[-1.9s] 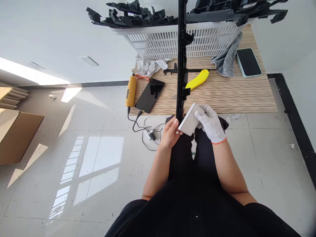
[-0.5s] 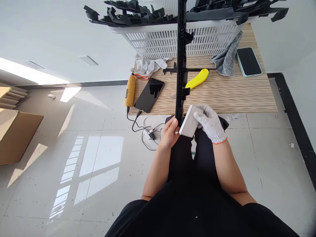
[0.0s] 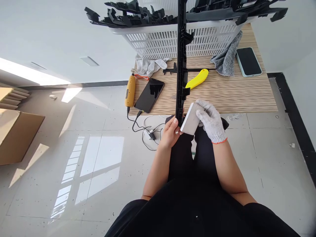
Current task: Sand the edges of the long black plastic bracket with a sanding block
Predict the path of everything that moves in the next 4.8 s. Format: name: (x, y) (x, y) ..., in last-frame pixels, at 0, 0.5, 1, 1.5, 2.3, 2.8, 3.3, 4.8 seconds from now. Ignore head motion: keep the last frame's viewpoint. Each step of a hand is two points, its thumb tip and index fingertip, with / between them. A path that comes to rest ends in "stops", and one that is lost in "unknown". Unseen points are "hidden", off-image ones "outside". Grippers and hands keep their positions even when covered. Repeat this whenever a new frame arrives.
gray and white sanding block: (192, 119) (187, 127) (190, 120) (192, 117) (189, 123) (187, 128) (193, 121) (190, 123)
right hand: (191, 115)/(189, 107) (190, 115)/(189, 106) (192, 112)/(192, 103) (194, 110)/(193, 103) (192, 112)/(192, 107) (190, 115)/(190, 109) (190, 121)/(194, 104) (198, 120)/(203, 117)

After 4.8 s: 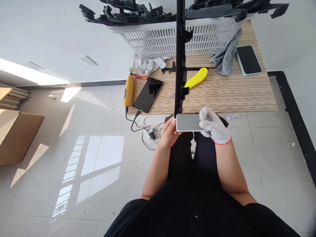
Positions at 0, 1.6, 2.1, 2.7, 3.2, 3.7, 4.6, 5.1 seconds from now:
gray and white sanding block: (189, 122) (188, 121) (191, 118) (189, 126) (190, 121) (187, 130) (190, 124) (192, 121)
left hand: (176, 117)/(179, 121) (175, 117)/(182, 112) (175, 117)/(180, 113) (173, 116)/(179, 109) (173, 116)/(177, 107) (173, 116)/(179, 111) stops
right hand: (197, 119)/(202, 117) (189, 116)/(189, 107) (191, 114)/(191, 106) (189, 117)/(188, 111) (191, 115)/(190, 109) (188, 119)/(188, 111) (190, 118)/(195, 108) (192, 118)/(199, 107)

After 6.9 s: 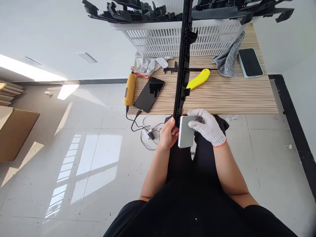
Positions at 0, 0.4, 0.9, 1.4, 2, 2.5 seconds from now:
gray and white sanding block: (187, 132) (189, 129) (188, 131) (191, 123) (188, 131) (185, 130)

